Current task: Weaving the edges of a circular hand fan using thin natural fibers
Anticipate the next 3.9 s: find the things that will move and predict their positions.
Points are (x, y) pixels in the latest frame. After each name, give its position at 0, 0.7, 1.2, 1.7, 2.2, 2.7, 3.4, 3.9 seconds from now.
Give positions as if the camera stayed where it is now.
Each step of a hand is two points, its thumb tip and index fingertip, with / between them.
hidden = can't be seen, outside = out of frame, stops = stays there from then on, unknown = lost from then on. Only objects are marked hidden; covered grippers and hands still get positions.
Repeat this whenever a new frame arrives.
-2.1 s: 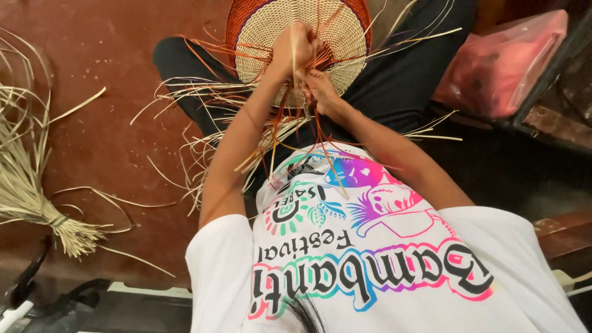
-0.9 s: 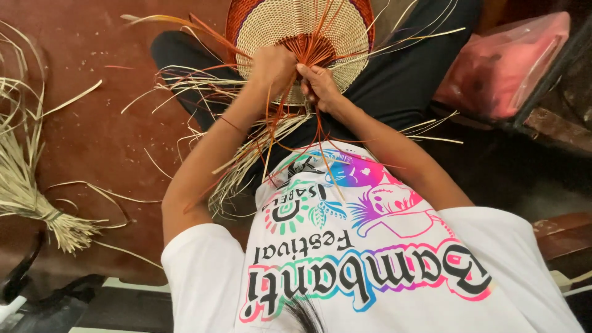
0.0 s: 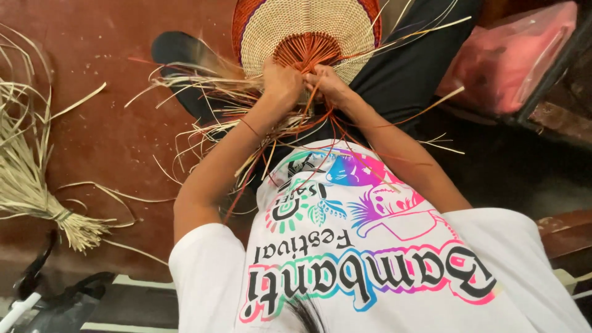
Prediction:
round woven fan with loose fiber ends: (307, 39) (307, 36) (303, 21) (307, 18) (308, 17) (306, 8) (302, 2) (304, 10)
left hand: (297, 80)/(281, 89) (303, 94)/(294, 94) (303, 54)/(304, 62) (306, 50)/(312, 54) (307, 46)/(307, 50) stops
right hand: (305, 76)/(306, 78) (310, 68)/(309, 71) (306, 47)/(306, 54) (309, 36)/(315, 42) (313, 42)/(315, 47) (316, 44)/(318, 51) (313, 51)/(309, 42) (319, 59)/(323, 63)

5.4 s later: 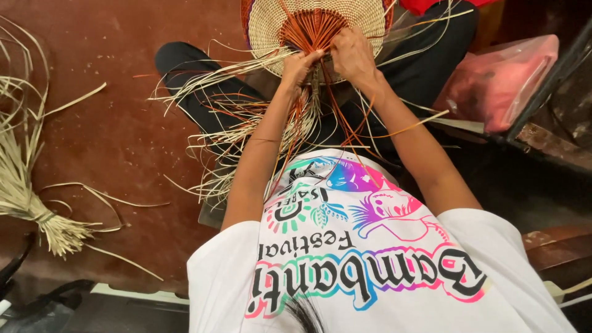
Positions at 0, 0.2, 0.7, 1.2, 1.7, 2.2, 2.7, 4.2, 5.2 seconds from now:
left hand: (320, 52)/(315, 63) (318, 51)/(312, 63) (317, 50)/(314, 63) (319, 53)/(308, 69) (320, 52)/(310, 67) (320, 53)/(309, 70) (321, 53)/(321, 62) (319, 61)/(317, 64) (314, 64)/(313, 68)
right hand: (336, 47)/(336, 47) (337, 62)/(336, 50) (339, 86)/(343, 87) (348, 16)/(354, 11) (350, 54)/(351, 59) (347, 56)/(353, 57) (349, 65)/(349, 63) (300, 100)/(301, 98) (330, 74)/(345, 82)

